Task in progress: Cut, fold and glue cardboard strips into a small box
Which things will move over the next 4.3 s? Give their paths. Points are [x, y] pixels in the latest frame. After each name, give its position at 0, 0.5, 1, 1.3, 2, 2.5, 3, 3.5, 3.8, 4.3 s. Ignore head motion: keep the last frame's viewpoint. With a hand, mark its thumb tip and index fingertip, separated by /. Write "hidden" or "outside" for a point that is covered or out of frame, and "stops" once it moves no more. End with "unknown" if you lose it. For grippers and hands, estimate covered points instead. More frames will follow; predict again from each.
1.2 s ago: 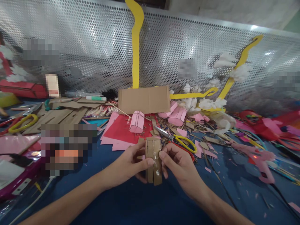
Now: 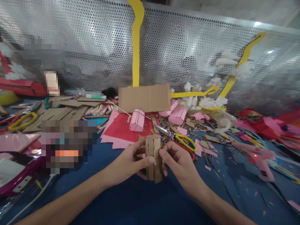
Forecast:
small cardboard box: [150, 157] [151, 157] [150, 157] [150, 157] [151, 157] [151, 158] [152, 157] [151, 153] [149, 149] [149, 149]
taped cardboard strip: [157, 161] [158, 160] [158, 160] [157, 160] [158, 159] [158, 160] [160, 160] [158, 153] [155, 148] [155, 150]
left hand: [157, 158]/[156, 144] [156, 156]/[156, 142] [156, 159]/[156, 143] [156, 158]/[156, 143] [157, 158]/[157, 144] [157, 160]/[156, 144] [158, 163]/[158, 143] [157, 159]/[154, 138] [154, 153]/[151, 137] [156, 164]/[154, 140]
right hand: [160, 149]/[164, 157] [160, 149]/[164, 157] [160, 149]/[164, 157] [160, 149]/[164, 158] [161, 148]/[163, 156] [159, 150]/[163, 157] [158, 151]/[165, 158] [158, 152]/[161, 150] [157, 154]/[161, 154] [156, 154]/[161, 155]

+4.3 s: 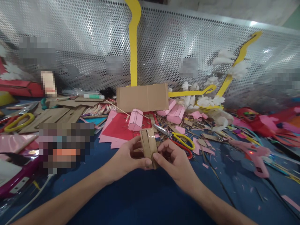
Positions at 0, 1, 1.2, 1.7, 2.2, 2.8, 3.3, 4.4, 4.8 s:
small cardboard box: [147, 148] [147, 149] [147, 151] [147, 149] [145, 146] [144, 141] [147, 148] [149, 151] [149, 151]
taped cardboard strip: [153, 149] [152, 151] [152, 152] [157, 149] [167, 144] [158, 138] [158, 155] stops
left hand: [154, 162]/[152, 139] [154, 161]/[151, 141] [154, 159]/[153, 141] [152, 151]/[151, 138] [146, 143]/[150, 138] [143, 147]/[143, 131] [148, 149]/[150, 136] [151, 154]/[152, 140] [152, 153]/[152, 139]
right hand: [154, 153]/[159, 154] [153, 154]/[158, 157] [153, 153]/[157, 159] [158, 151]/[162, 155] [164, 144]/[170, 145] [161, 143]/[160, 140] [158, 147]/[162, 156] stops

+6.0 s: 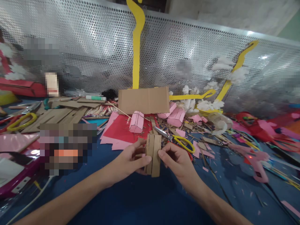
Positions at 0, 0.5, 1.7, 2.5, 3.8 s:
small cardboard box: [150, 154] [150, 154] [152, 156] [142, 144] [146, 145]
taped cardboard strip: [156, 156] [156, 156] [156, 160] [146, 143] [153, 147]
left hand: [152, 156]/[152, 143] [152, 156]/[152, 142] [157, 165]/[156, 144] [148, 144]/[145, 137] [149, 149]/[147, 140]
right hand: [159, 150]/[163, 158] [159, 151]/[163, 159] [156, 152]/[164, 155] [161, 146]/[158, 149] [155, 153]/[159, 159]

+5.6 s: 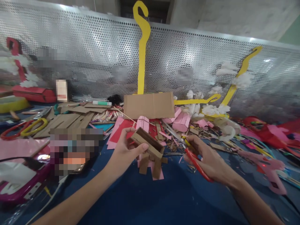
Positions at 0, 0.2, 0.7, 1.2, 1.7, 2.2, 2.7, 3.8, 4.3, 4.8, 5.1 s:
scissors with one red and one yellow handle: [186, 148] [177, 156] [174, 159] [176, 160] [176, 161] [177, 161] [175, 161] [177, 160] [176, 160] [176, 161] [175, 162]
left hand: [147, 142]/[136, 132] [148, 145]/[135, 132] [150, 150]/[137, 135] [150, 151]/[137, 134] [151, 152]/[137, 136] [144, 142]/[138, 133] [143, 142]/[138, 132] [145, 143]/[139, 135] [146, 145]/[140, 135] stops
right hand: [181, 157]/[182, 144] [177, 162]/[176, 149] [175, 167]/[176, 161] [174, 169]/[176, 158] [175, 170]/[178, 164] [173, 171]/[182, 164] [170, 171]/[180, 163] [171, 169]/[182, 161] [171, 169]/[180, 161] [169, 171]/[181, 163] [169, 171]/[181, 165]

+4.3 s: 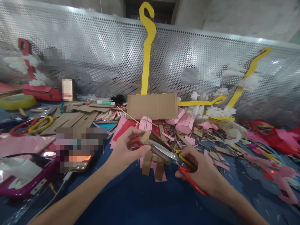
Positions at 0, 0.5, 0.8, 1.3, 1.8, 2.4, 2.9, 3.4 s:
right hand: [175, 172]/[183, 163] [173, 174]/[184, 165] [172, 174]/[185, 167] [172, 176]/[184, 167] [173, 174]/[182, 166] [173, 176]/[182, 167] [173, 177]/[185, 169] [172, 178]/[184, 170]

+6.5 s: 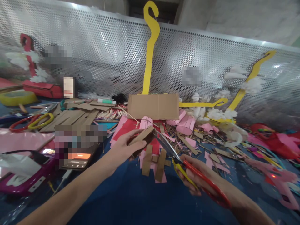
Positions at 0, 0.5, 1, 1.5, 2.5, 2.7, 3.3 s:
scissors with one red and one yellow handle: [181, 164] [182, 162] [181, 162] [181, 162] [182, 158] [180, 160] [176, 163]
left hand: [149, 141]/[147, 131] [149, 142]/[148, 132] [149, 142]/[149, 132] [149, 142]/[148, 131] [141, 130]/[142, 125] [145, 136]/[144, 124] [147, 137]/[148, 130]
right hand: [188, 171]/[182, 170] [181, 169]/[187, 173] [180, 168]/[185, 170] [177, 176]/[184, 173] [183, 169]/[178, 161] [178, 169]/[177, 166] [171, 171]/[174, 168]

